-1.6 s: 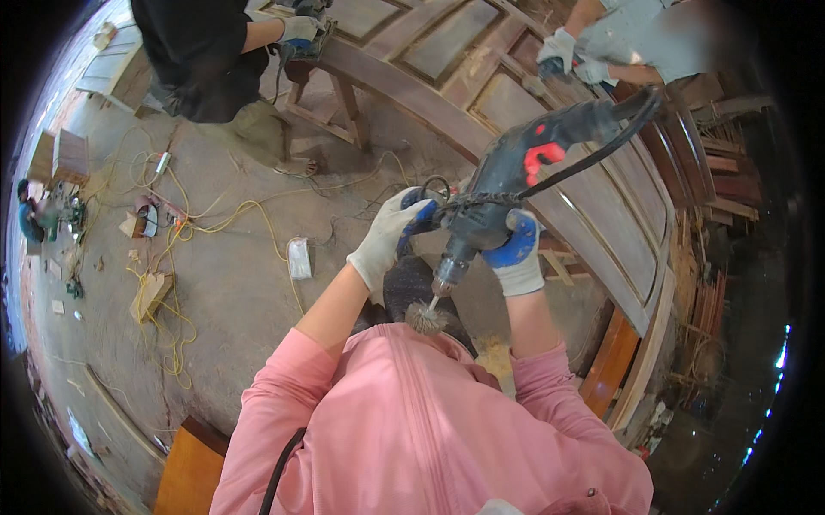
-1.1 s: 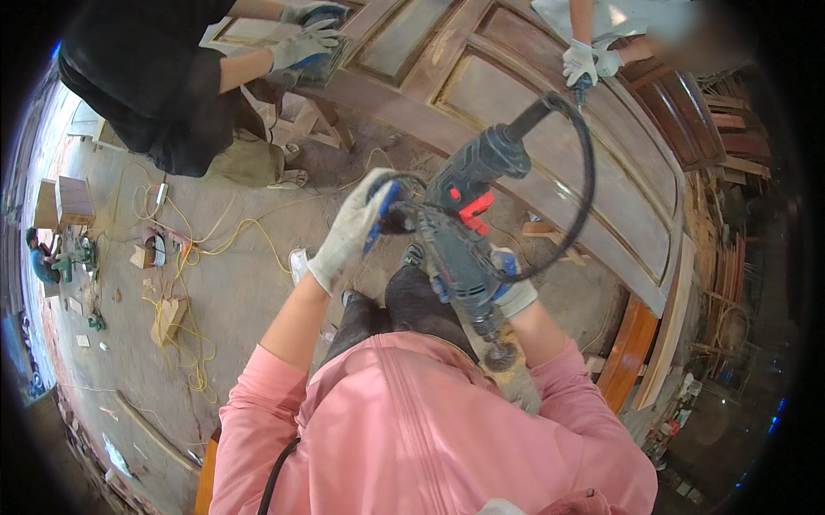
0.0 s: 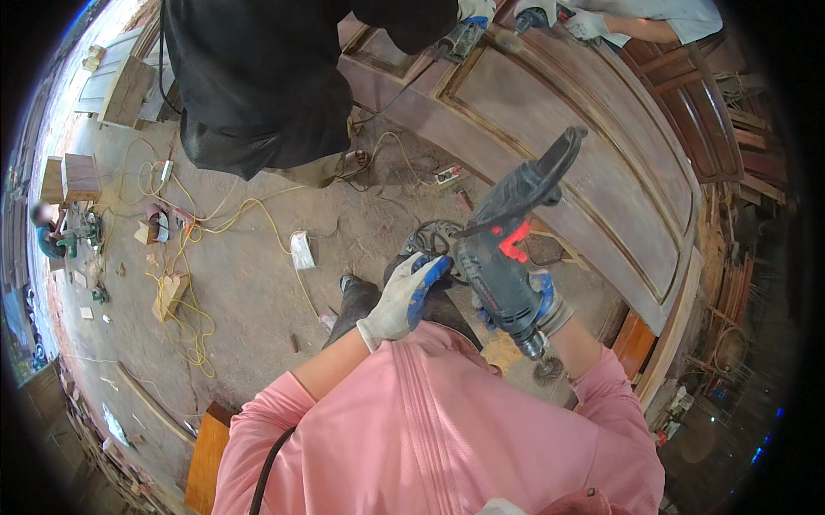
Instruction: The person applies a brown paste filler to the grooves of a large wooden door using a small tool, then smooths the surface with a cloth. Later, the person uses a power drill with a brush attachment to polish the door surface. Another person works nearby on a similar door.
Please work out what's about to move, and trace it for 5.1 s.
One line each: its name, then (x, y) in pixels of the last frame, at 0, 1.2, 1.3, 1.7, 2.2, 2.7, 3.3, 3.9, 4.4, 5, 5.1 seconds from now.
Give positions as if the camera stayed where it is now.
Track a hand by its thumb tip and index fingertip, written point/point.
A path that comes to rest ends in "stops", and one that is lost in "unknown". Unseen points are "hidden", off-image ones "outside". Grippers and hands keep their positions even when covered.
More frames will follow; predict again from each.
gray corded power drill with brush attachment: (492, 264) (491, 273) (488, 277) (513, 301) (474, 300) (445, 281) (382, 296) (326, 248) (442, 266) (560, 337) (569, 336)
left hand: (437, 276)/(446, 266) (408, 298)/(417, 255) (400, 295)/(405, 254) (362, 271)/(385, 272) (363, 286)/(372, 264) (415, 310)/(426, 305) (346, 279)/(369, 251) (230, 264)/(276, 206) (348, 308)/(382, 214) (508, 321)/(545, 304) (534, 335)/(561, 329)
right hand: (534, 276)/(477, 280) (531, 271)/(479, 283) (533, 274)/(478, 290) (533, 307)/(503, 282) (495, 302)/(485, 287) (454, 284)/(459, 263) (461, 330)/(464, 321) (514, 339)/(500, 335) (552, 397)/(547, 366) (610, 347)/(609, 323) (613, 342)/(614, 322)

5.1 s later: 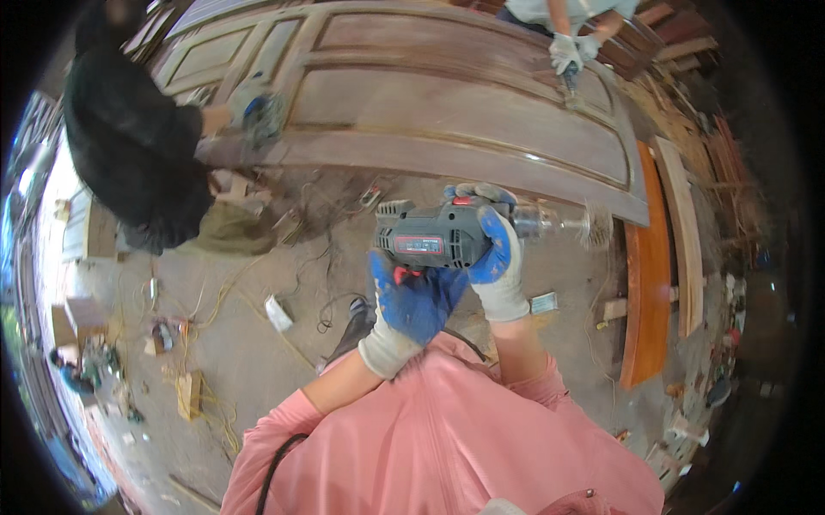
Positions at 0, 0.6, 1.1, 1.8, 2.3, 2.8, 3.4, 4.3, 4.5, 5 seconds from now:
gray corded power drill with brush attachment: (428, 238) (437, 306) (422, 242) (561, 209) (580, 203) (561, 194) (568, 160) (645, 260) stops
left hand: (386, 255)/(436, 243) (404, 295)/(454, 276) (397, 199)/(449, 220) (515, 164)/(544, 172) (552, 151)/(577, 169) (545, 140)/(567, 163) (553, 112)/(583, 132) (633, 231)/(634, 234) (642, 234)/(644, 237) (630, 233)/(632, 237)
right hand: (483, 214)/(473, 195) (440, 263)/(413, 240) (464, 316)/(480, 277) (570, 259)/(576, 238) (584, 258)/(590, 237) (581, 257)/(601, 213) (604, 239)/(592, 220) (681, 292)/(675, 286) (682, 296)/(678, 291) (679, 288)/(677, 284)

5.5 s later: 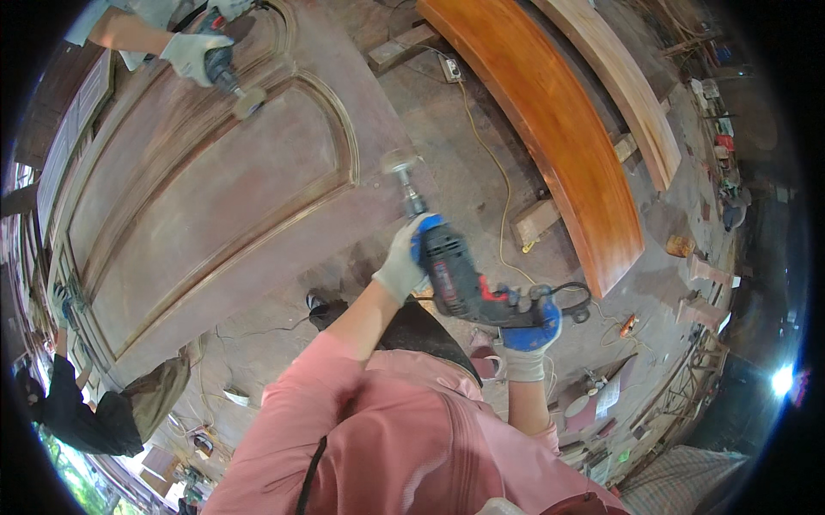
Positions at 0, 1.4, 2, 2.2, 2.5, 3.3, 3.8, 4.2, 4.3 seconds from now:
gray corded power drill with brush attachment: (451, 273) (456, 265) (429, 281) (444, 248) (456, 230) (466, 217) (469, 221) (454, 265) (433, 267)
left hand: (422, 216)/(434, 220) (420, 209)/(430, 211) (394, 223)/(405, 227) (407, 202)/(420, 205) (411, 191)/(428, 191) (412, 185)/(429, 182) (421, 186)/(433, 187) (416, 211)/(426, 213) (396, 213)/(408, 217)
right hand: (541, 302)/(536, 295) (543, 295)/(535, 290) (526, 290)/(517, 286) (547, 248)/(536, 249) (556, 213)/(546, 214) (562, 172)/(554, 181) (569, 188)/(559, 191) (559, 257)/(545, 260) (543, 258)/(530, 261)

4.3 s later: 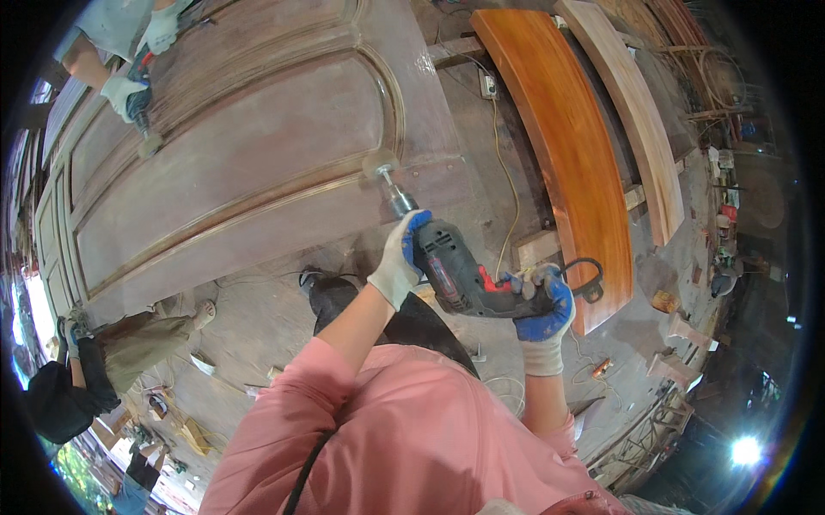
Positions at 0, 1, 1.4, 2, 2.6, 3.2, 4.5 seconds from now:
gray corded power drill with brush attachment: (451, 268) (482, 200) (475, 232) (441, 276) (337, 306) (297, 315) (389, 301)
left hand: (421, 208)/(432, 215) (440, 165)/(462, 163) (439, 185)/(453, 188) (421, 214)/(429, 217) (322, 243)/(337, 249) (284, 262)/(295, 264) (377, 241)/(384, 242)
right hand: (561, 277)/(547, 278) (579, 182)/(572, 190) (576, 242)/(564, 243) (538, 310)/(532, 306) (423, 341)/(422, 338) (367, 356)/(365, 352) (473, 348)/(471, 346)

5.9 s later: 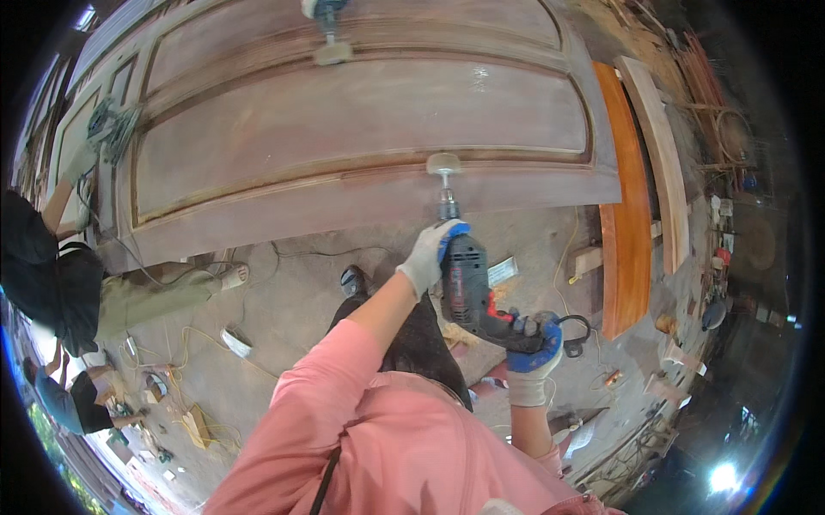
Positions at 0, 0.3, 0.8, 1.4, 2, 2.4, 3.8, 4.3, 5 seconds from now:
gray corded power drill with brush attachment: (465, 283) (348, 281) (365, 283) (405, 282) (296, 303) (237, 296) (177, 295) (164, 301) (168, 296)
left hand: (458, 227)/(464, 230) (335, 229)/(344, 234) (347, 222)/(358, 229) (392, 218)/(399, 222) (285, 244)/(296, 246) (240, 241)/(249, 245) (175, 248)/(183, 252) (164, 259)/(171, 260) (168, 252)/(176, 253)
right hand: (544, 323)/(540, 324) (441, 308)/(438, 311) (449, 319)/(446, 316) (481, 326)/(478, 325) (370, 342)/(367, 342) (295, 338)/(295, 337) (215, 320)/(217, 318) (193, 321)/(195, 319) (184, 324)/(187, 324)

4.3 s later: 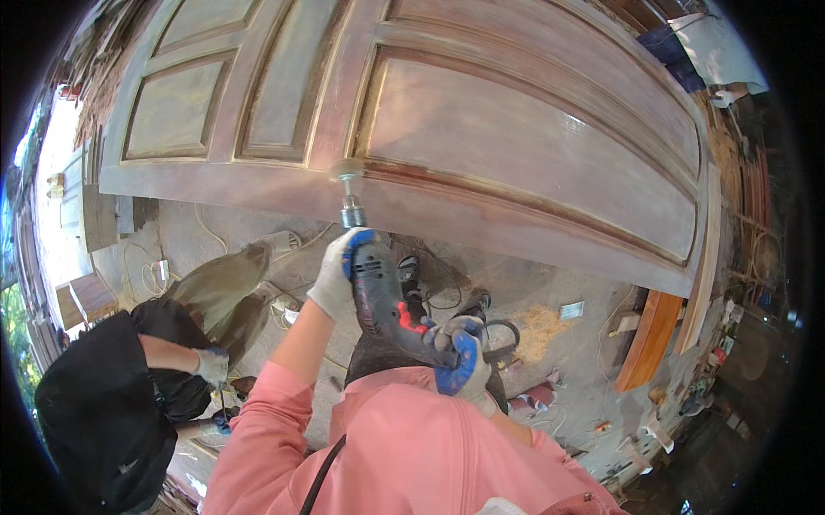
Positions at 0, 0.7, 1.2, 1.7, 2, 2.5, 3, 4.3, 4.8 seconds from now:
gray corded power drill with brush attachment: (378, 291) (389, 287) (435, 258) (454, 212) (456, 198) (457, 194) (455, 198) (399, 273) (384, 287)
left hand: (369, 232)/(377, 236) (376, 225)/(385, 230) (410, 201)/(419, 208) (405, 175)/(416, 177) (400, 172)/(411, 172) (399, 167)/(408, 165) (397, 165)/(407, 165) (391, 213)/(396, 218) (390, 220)/(397, 226)
right hand: (463, 333)/(457, 330) (464, 339)/(458, 336) (539, 288)/(533, 282) (551, 191)/(545, 192) (550, 164)/(541, 167) (547, 148)/(540, 147) (545, 140)/(537, 140) (493, 311)/(486, 307) (465, 340)/(460, 334)

